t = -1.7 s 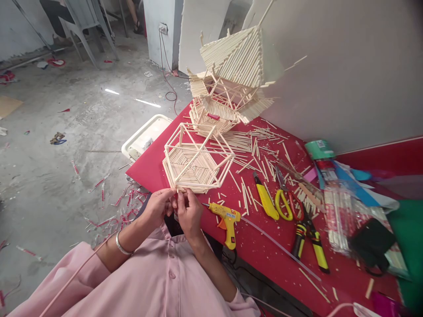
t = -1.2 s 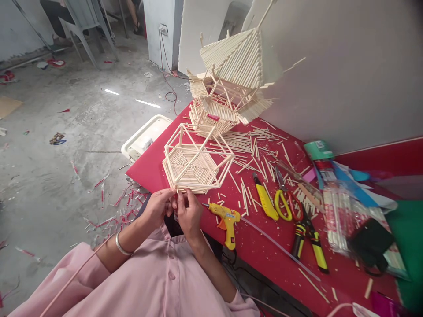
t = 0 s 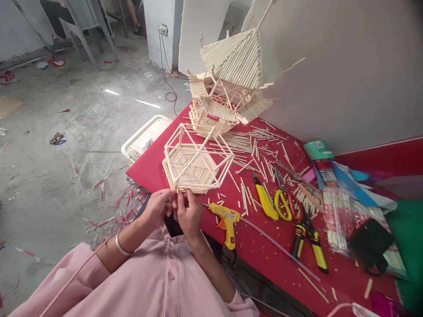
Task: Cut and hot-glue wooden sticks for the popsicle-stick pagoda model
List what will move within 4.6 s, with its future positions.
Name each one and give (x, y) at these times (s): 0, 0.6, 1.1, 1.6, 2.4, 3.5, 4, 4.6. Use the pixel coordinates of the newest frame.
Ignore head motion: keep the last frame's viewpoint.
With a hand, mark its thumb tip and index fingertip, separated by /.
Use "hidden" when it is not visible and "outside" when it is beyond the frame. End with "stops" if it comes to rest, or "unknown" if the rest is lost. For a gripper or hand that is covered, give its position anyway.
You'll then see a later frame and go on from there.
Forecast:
left hand: (178, 189)/(177, 198) (177, 189)/(177, 198) (178, 189)/(177, 199) (178, 189)/(177, 199) (179, 197)/(181, 199) (193, 204)/(193, 208) (220, 209)/(217, 209) (235, 210)/(227, 219)
right hand: (180, 193)/(177, 193) (180, 193)/(177, 192) (180, 193)/(178, 192) (180, 193)/(178, 191) (191, 222)/(186, 213) (228, 197)/(225, 195) (230, 194)/(227, 192) (250, 156)/(253, 166)

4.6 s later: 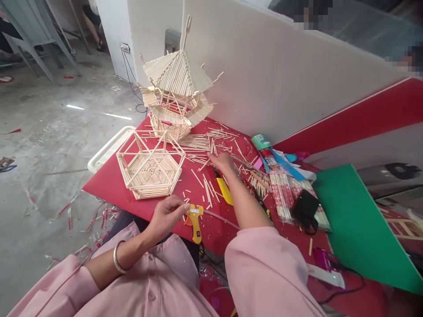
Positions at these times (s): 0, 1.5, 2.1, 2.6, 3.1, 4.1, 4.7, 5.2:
yellow and black pliers: (263, 207) (263, 207) (263, 207) (263, 207) (257, 207) (292, 242) (228, 225) (250, 236)
yellow hot glue gun: (194, 216) (194, 216) (194, 216) (194, 216) (194, 216) (194, 216) (211, 212) (228, 216)
long wooden stick: hidden hidden hidden (171, 227) (154, 220) (147, 219) (147, 222) (170, 218)
left hand: (189, 204)/(186, 214) (198, 197)/(196, 181) (202, 213)/(206, 210) (187, 227)/(194, 225) (173, 214)/(174, 211) (159, 213)/(163, 215) (159, 215)/(162, 217) (186, 220)/(182, 222)
right hand: (208, 154)/(213, 163) (207, 149)/(202, 149) (225, 152)/(224, 152) (201, 228)/(194, 223) (249, 210)/(262, 204) (292, 252)/(264, 223) (233, 228)/(225, 217) (255, 239)/(246, 225)

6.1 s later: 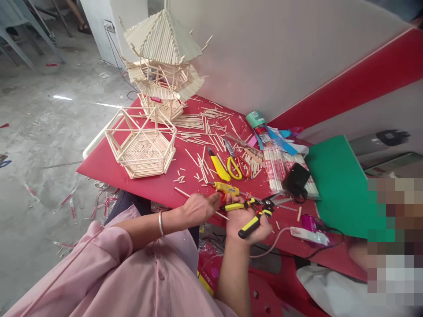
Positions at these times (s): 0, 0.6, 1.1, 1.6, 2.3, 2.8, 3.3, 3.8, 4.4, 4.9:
yellow and black pliers: (254, 209) (178, 205) (169, 205) (171, 206) (170, 204) (171, 206) (171, 207) (172, 208) (171, 208) (174, 213)
long wooden stick: (201, 203) (137, 192) (136, 190) (137, 190) (140, 193) (142, 194) (141, 196) (140, 197) (138, 195) (135, 196)
left hand: (212, 205)/(217, 203) (152, 182)/(159, 182) (151, 179)/(157, 178) (152, 181)/(157, 181) (156, 184)/(158, 192) (156, 187)/(151, 198) (158, 189)/(152, 201) stops
right hand: (267, 216)/(253, 202) (169, 222)/(175, 203) (168, 230)/(165, 216) (174, 228)/(175, 197) (171, 224)/(172, 194) (173, 226)/(175, 195) (174, 226)/(173, 198) (175, 226)/(174, 199) (174, 227)/(174, 197) (177, 235)/(170, 215)

